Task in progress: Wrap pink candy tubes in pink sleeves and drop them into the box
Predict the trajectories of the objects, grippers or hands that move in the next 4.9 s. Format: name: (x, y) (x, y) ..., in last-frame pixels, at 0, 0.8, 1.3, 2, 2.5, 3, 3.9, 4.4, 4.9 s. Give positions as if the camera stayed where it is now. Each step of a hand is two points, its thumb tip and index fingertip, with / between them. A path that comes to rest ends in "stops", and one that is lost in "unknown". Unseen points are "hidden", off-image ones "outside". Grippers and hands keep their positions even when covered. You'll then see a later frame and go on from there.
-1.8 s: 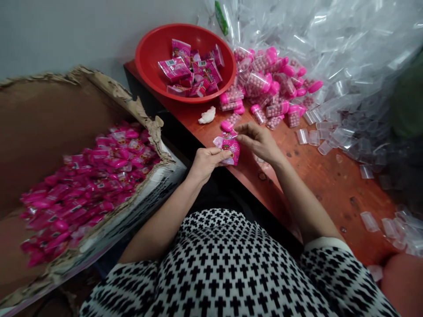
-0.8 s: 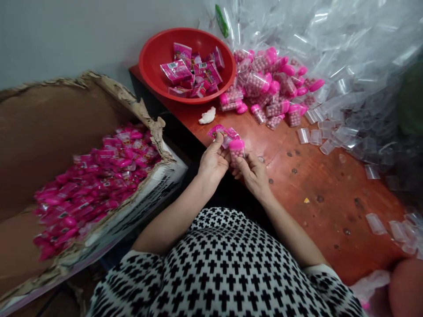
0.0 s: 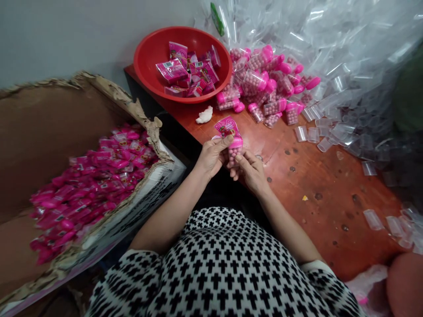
pink printed sleeve: (227, 129) (231, 138) (231, 138) (225, 129) (228, 129) (230, 128) (229, 131) (231, 131) (234, 132)
candy tube with pink cap: (235, 151) (230, 158) (230, 158) (233, 150) (234, 150) (235, 150) (236, 153) stops
left hand: (236, 136)/(234, 145) (239, 150)/(235, 158) (238, 149)/(235, 157) (235, 135)/(236, 141) (239, 139)/(235, 146) (239, 138)/(234, 145) (236, 137)/(233, 146) (240, 141)/(235, 148) (243, 143)/(240, 151)
right hand: (236, 155)/(232, 156) (242, 140)/(244, 134) (241, 124)/(245, 131) (233, 160)/(238, 156) (233, 158)/(238, 159) (233, 159)/(238, 159) (236, 159)/(241, 160) stops

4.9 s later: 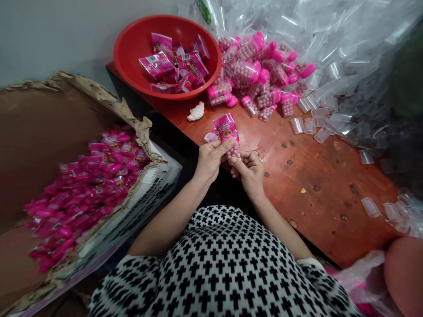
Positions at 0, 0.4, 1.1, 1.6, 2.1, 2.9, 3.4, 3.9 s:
left hand: (236, 139)/(235, 147) (233, 137)/(232, 146) (237, 145)/(237, 150) (230, 138)/(232, 146) (235, 142)/(234, 145) (234, 142)/(233, 146) (224, 139)/(236, 136) (225, 144)/(227, 140)
right hand: (232, 158)/(237, 158) (233, 157)/(238, 157) (231, 161)/(235, 161) (237, 155)/(237, 153) (242, 145)/(238, 146) (241, 146)/(240, 151) (236, 151)/(229, 158) (236, 148)/(234, 147)

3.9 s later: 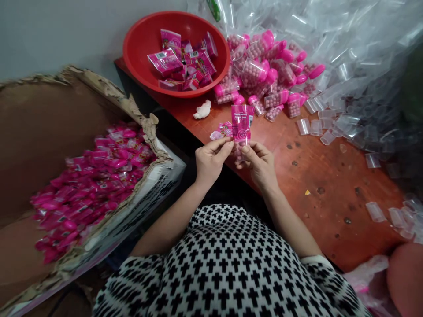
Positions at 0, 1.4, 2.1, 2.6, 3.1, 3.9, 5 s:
pink printed sleeve: (241, 122) (230, 136) (230, 137) (230, 139) (233, 145) (224, 132) (244, 142)
candy tube with pink cap: (243, 149) (234, 155) (238, 156) (239, 158) (242, 160) hidden (262, 163)
left hand: (232, 142)/(234, 139) (231, 134)/(230, 138) (232, 137)/(229, 137) (234, 139)/(229, 141) (234, 144)/(232, 143) (220, 138)/(220, 133) (232, 149)/(236, 151)
right hand: (243, 147)/(241, 146) (235, 154)/(236, 157) (240, 154)/(236, 152) (238, 157)/(235, 157) (243, 156)/(240, 159) unknown

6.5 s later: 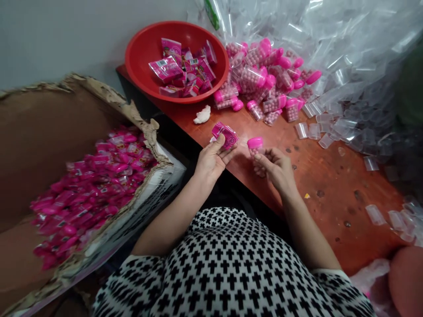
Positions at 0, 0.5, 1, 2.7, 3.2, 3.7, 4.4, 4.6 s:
pink printed sleeve: (225, 136) (227, 141) (229, 139) (241, 139) (239, 139) (238, 141) (243, 138) (235, 143)
candy tube with pink cap: (257, 153) (241, 159) (239, 158) (243, 155) (240, 156) (238, 157) (244, 153) (237, 157)
left hand: (225, 133)/(225, 138) (230, 139)/(230, 143) (241, 141)/(236, 148) (232, 145)/(240, 150) (232, 154)/(234, 151) (230, 159)/(233, 155) (236, 168)/(237, 172) (232, 150)/(233, 153)
right hand: (254, 154)/(256, 156) (241, 163)/(245, 162) (238, 165)/(240, 162) (245, 158)/(247, 160) (243, 159)/(246, 160) (241, 160)/(245, 162) (245, 155)/(248, 158) (239, 160)/(242, 160)

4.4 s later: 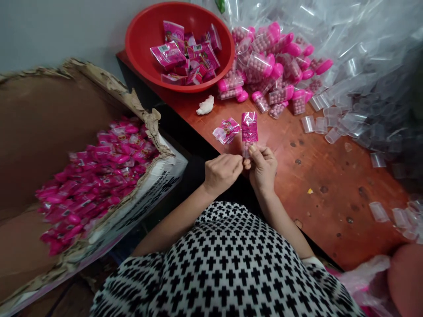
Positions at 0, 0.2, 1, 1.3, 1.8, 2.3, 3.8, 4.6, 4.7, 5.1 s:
pink printed sleeve: (249, 129) (240, 134) (235, 141) (121, 125) hidden hidden hidden hidden hidden hidden
candy tube with pink cap: (249, 144) (242, 149) (238, 149) (121, 125) hidden hidden hidden hidden hidden hidden
pink printed sleeve: (230, 129) (230, 129) (230, 129) (230, 129) (230, 128) (237, 128) (225, 125) (236, 123) stops
candy tube with pink cap: (261, 64) (261, 64) (261, 64) (261, 64) (261, 64) (261, 64) (245, 147) (244, 145) stops
left hand: (240, 160)/(241, 165) (237, 142)/(237, 145) (245, 153)/(243, 158) (141, 125)/(166, 112) (226, 135)/(230, 131) (234, 133)/(236, 136) (225, 125)/(224, 129) (244, 130)/(244, 139) (246, 132)/(244, 141) (247, 133)/(242, 143)
right hand: (250, 148)/(252, 151) (244, 152)/(246, 153) (241, 155)/(248, 153) (253, 147)/(256, 147) (241, 137)/(243, 141) (237, 131)/(238, 121) (247, 152)/(243, 151) (246, 149)/(242, 148) stops

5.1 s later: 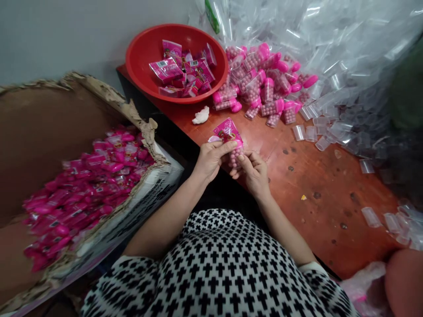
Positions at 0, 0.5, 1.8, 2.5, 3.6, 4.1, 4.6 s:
pink printed sleeve: (227, 131) (232, 138) (234, 138) hidden hidden hidden hidden
pink printed sleeve: hidden hidden hidden (224, 138) (213, 145) (202, 141) (202, 136)
candy tube with pink cap: (229, 105) (229, 105) (229, 105) (229, 105) (229, 105) (229, 105) (238, 119)
left hand: (240, 143)/(235, 152) (239, 150)/(236, 159) (239, 147)/(238, 149) (189, 132)/(191, 123) (217, 147)/(217, 151) (204, 137)/(202, 145) (205, 133)/(202, 137)
right hand: (239, 156)/(236, 156) (240, 153)/(239, 157) (237, 159)/(240, 157) (242, 150)/(247, 153) (211, 146)/(216, 136) (229, 98)/(221, 92) (244, 107)/(245, 104)

